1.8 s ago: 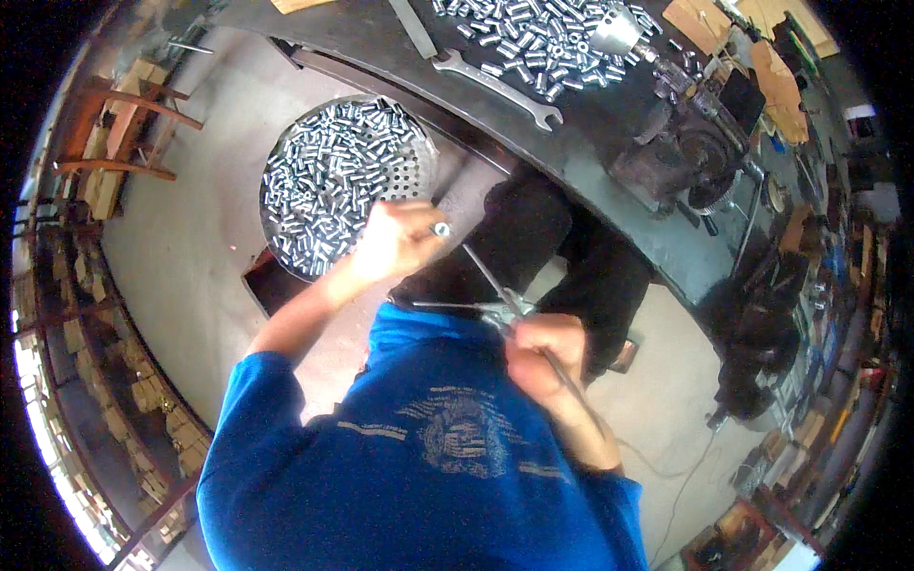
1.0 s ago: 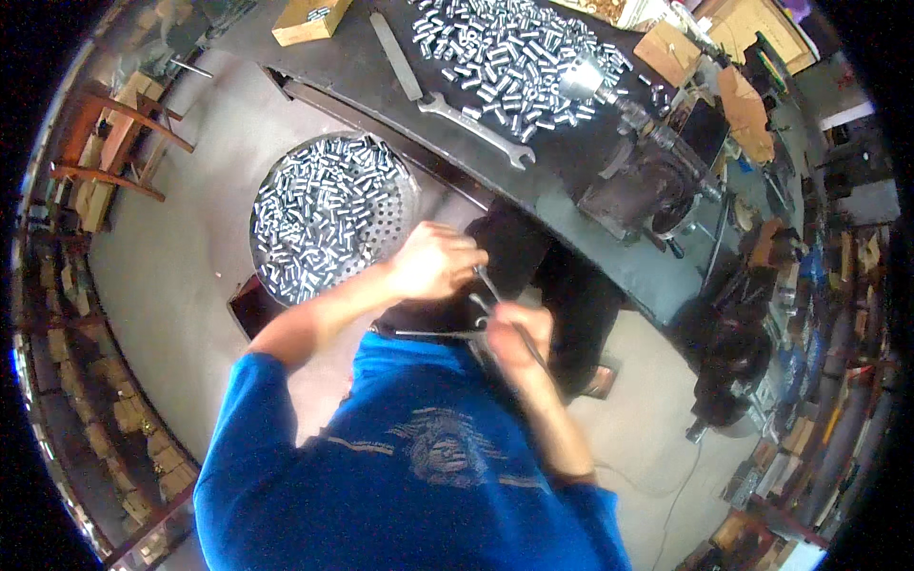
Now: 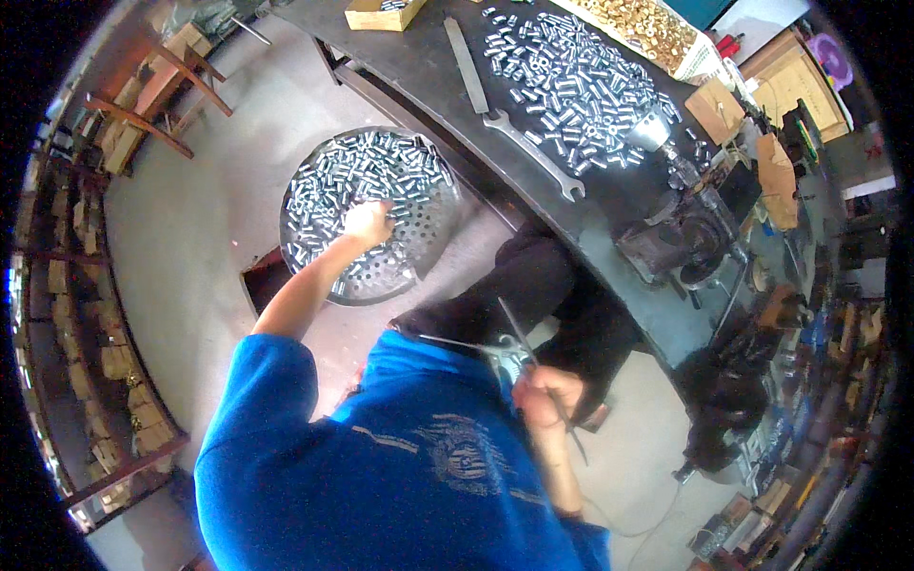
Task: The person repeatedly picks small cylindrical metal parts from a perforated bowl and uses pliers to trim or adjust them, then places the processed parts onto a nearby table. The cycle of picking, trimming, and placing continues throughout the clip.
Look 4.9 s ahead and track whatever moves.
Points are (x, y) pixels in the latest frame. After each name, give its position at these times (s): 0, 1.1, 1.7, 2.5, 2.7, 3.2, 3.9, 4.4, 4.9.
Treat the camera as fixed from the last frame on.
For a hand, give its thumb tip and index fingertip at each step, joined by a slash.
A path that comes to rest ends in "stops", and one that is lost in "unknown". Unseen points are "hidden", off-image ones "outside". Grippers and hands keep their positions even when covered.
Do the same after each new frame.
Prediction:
thin metal file: (543, 377) (533, 376) (532, 372) (528, 368) (541, 379) (529, 401) (551, 383) (537, 380) (533, 379)
small cylindrical metal part: hidden (434, 268) (470, 323) (492, 332) (482, 312) (473, 305) (553, 127) hidden hidden
left hand: (390, 224)/(389, 213) (432, 254)/(432, 254) (465, 305)/(475, 327) (498, 347)/(504, 335) (489, 326)/(491, 314) (465, 307)/(480, 296) (548, 130)/(558, 113) (392, 226)/(391, 220) (394, 231)/(392, 225)
right hand: (522, 380)/(540, 397) (511, 381)/(532, 397) (508, 386)/(525, 387) (504, 378)/(519, 381) (514, 377)/(531, 390) (502, 407)/(525, 418) (526, 384)/(534, 401) (517, 385)/(533, 396) (511, 380)/(522, 396)

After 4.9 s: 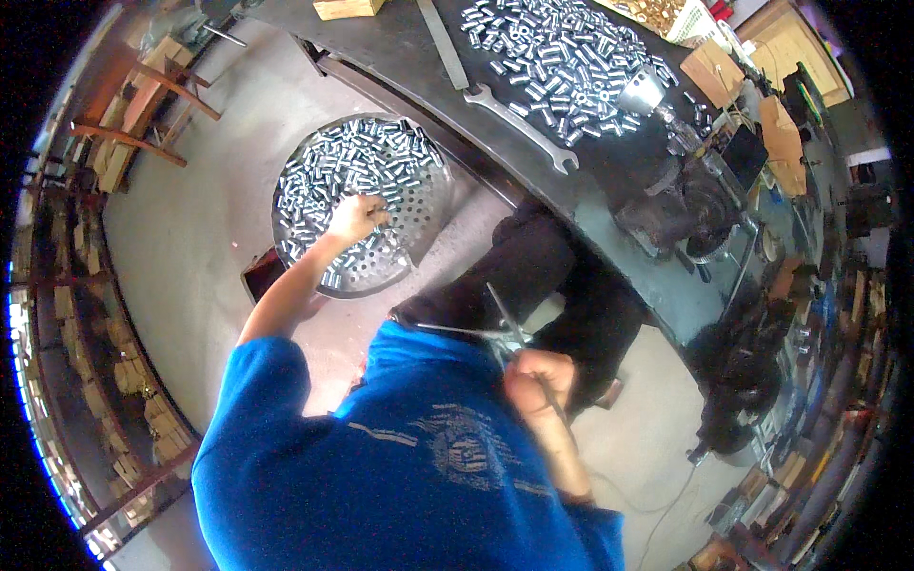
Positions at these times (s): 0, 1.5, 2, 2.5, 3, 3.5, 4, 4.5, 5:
thin metal file: (534, 365) (534, 356) (548, 371) (540, 388) (556, 356) (551, 371) (542, 368) (532, 368) (531, 360)
small cylindrical metal part: hidden (492, 325) (474, 284) (474, 290) (497, 242) hidden hidden hidden hidden
small cylindrical metal part: hidden hidden hidden hidden hidden hidden hidden (445, 288) (473, 317)
left hand: (386, 218)/(384, 211) (491, 342)/(509, 324) (481, 289)/(487, 279) (461, 293)/(477, 282) (486, 246)/(497, 234) (486, 117)/(491, 100) (382, 225)/(376, 224) (439, 275)/(449, 278) (475, 292)/(474, 319)
right hand: (511, 367)/(523, 384) (503, 360)/(522, 371) (521, 371)/(540, 391) (511, 396)/(534, 406) (533, 362)/(549, 374) (529, 369)/(544, 388) (518, 369)/(539, 384) (510, 369)/(533, 385) (498, 370)/(529, 374)

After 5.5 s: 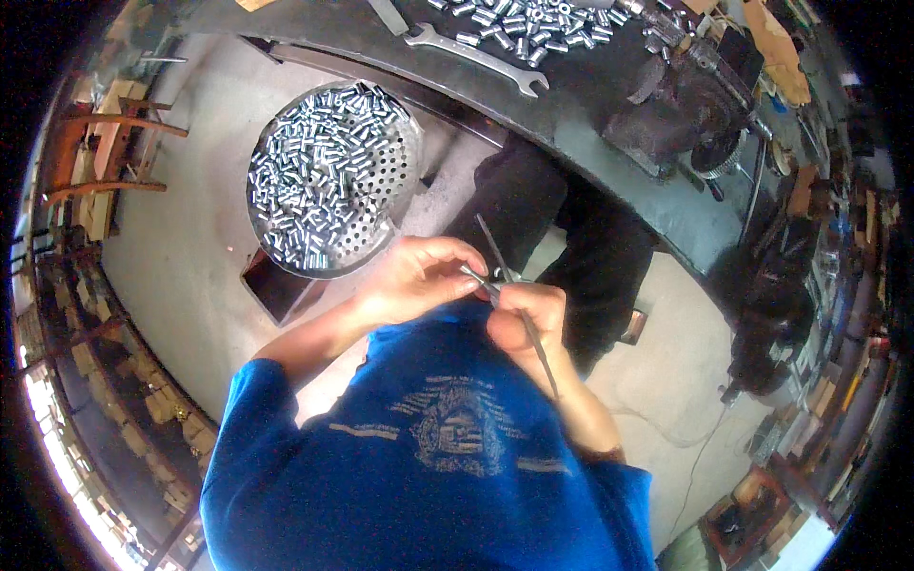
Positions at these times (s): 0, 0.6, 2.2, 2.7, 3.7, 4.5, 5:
thin metal file: (523, 310) (529, 346) (536, 330) (528, 331) (528, 319) (539, 342) (530, 342)
small cylindrical metal part: (471, 274) (448, 234) hidden hidden hidden hidden hidden
small cylindrical metal part: hidden hidden hidden hidden (474, 286) (447, 230) (456, 242)
left hand: (475, 283)/(483, 272) (442, 242)/(450, 225) (347, 170)/(344, 167) (358, 194)/(353, 192) (464, 293)/(480, 279) (451, 237)/(457, 222) (444, 253)/(459, 234)
right hand: (484, 322)/(519, 319) (504, 366)/(534, 371) (511, 339)/(535, 351) (504, 340)/(522, 357) (492, 345)/(529, 333) (509, 349)/(539, 366) (496, 343)/(526, 358)

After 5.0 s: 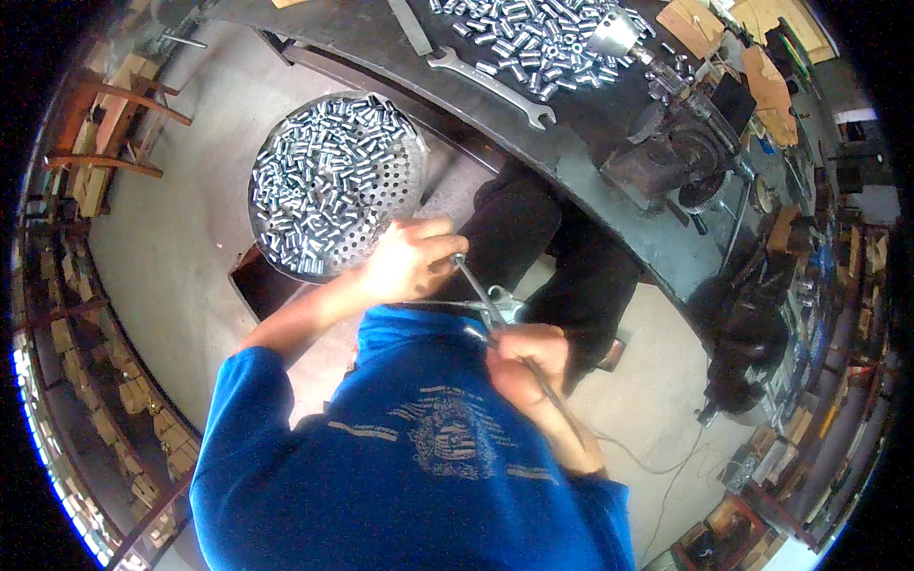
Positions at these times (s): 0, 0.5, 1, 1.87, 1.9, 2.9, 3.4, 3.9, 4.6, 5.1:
thin metal file: (523, 354) (542, 340) (538, 346) (529, 343) (529, 343) (523, 344) (525, 331) (524, 325) (521, 323) (540, 351)
small cylindrical metal part: (457, 258) (451, 187) hidden hidden hidden hidden hidden hidden hidden hidden
small cylindrical metal part: hidden hidden hidden hidden hidden hidden (442, 267) (471, 290) (487, 295) (454, 249)
left hand: (444, 268)/(461, 251) (459, 195)/(455, 182) outside (358, 222)/(355, 215) (357, 221)/(354, 214) (359, 211)/(356, 205) (439, 244)/(446, 262) (474, 264)/(470, 286) (483, 291)/(490, 285) (455, 251)/(459, 238)
right hand: (491, 354)/(519, 369) (513, 350)/(538, 360) (511, 354)/(533, 364) (505, 349)/(529, 361) (505, 349)/(529, 361) (500, 349)/(520, 360) (493, 340)/(524, 345) (490, 338)/(523, 340) (480, 333)/(518, 336) (508, 353)/(537, 373)

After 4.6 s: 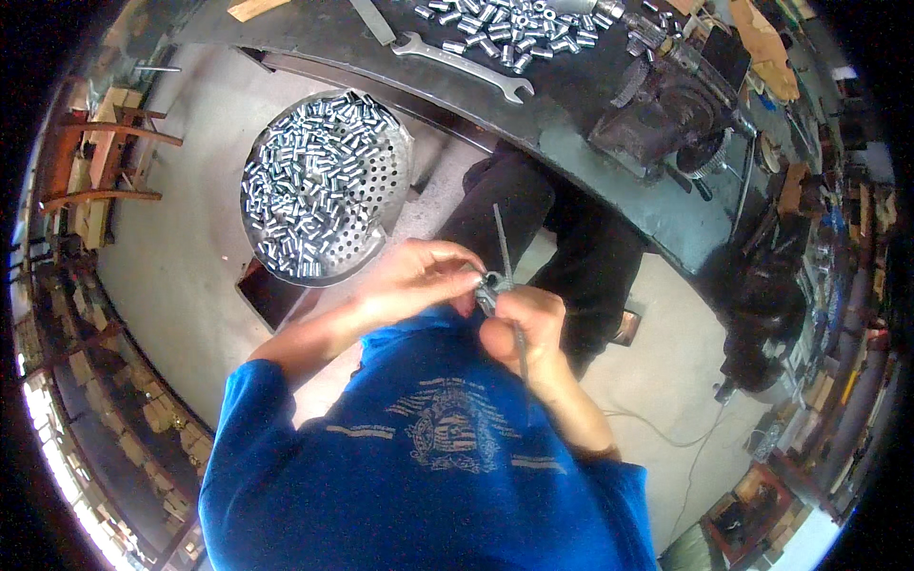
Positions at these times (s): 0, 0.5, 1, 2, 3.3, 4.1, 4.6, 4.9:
thin metal file: (516, 311) (537, 341) (509, 325) (535, 324) (520, 322) (514, 314) (539, 334) (522, 355)
small cylindrical metal part: (478, 284) (442, 239) (456, 251) hidden hidden hidden hidden hidden
small cylindrical metal part: hidden hidden hidden hidden (441, 272) (472, 290) (443, 250) (444, 254)
left hand: (473, 280)/(482, 274) (443, 241)/(446, 227) (450, 264)/(456, 244) (346, 143)/(354, 143) (432, 258)/(449, 268) (468, 288)/(479, 283) (448, 259)/(451, 246) (440, 265)/(446, 244)
right hand: (471, 326)/(515, 325) (504, 345)/(536, 364) (472, 331)/(506, 330) (513, 327)/(538, 340) (489, 339)/(521, 339) (477, 332)/(514, 335) (503, 343)/(534, 356) (503, 384)/(532, 386)

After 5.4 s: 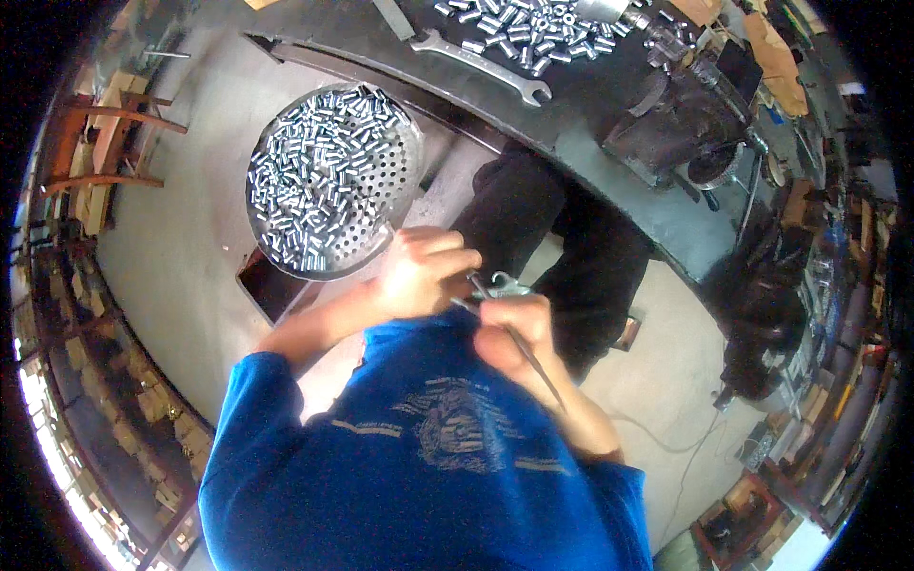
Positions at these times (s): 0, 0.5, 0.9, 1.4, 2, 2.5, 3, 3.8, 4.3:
thin metal file: (516, 338) (555, 329) (541, 334) (535, 333) (540, 337) (537, 328) (536, 319) (519, 311) (548, 320)
small cylindrical metal part: (470, 274) (490, 65) hidden hidden hidden hidden hidden hidden hidden
small cylindrical metal part: hidden hidden hidden hidden hidden (460, 274) (470, 276) (478, 290) (459, 245)
left hand: (460, 285)/(471, 263) (483, 71)/(492, 51) (409, 96)/(413, 80) (346, 196)/(355, 187) (359, 196)/(361, 182) (453, 293)/(469, 264) (460, 289)/(476, 273) (476, 285)/(473, 295) (472, 259)/(474, 245)
right hand: (482, 334)/(510, 338) (531, 340)/(553, 351) (516, 343)/(535, 355) (506, 339)/(530, 350) (516, 337)/(533, 356) (500, 340)/(531, 346) (500, 330)/(535, 333) (490, 331)/(524, 335) (515, 323)/(542, 336)

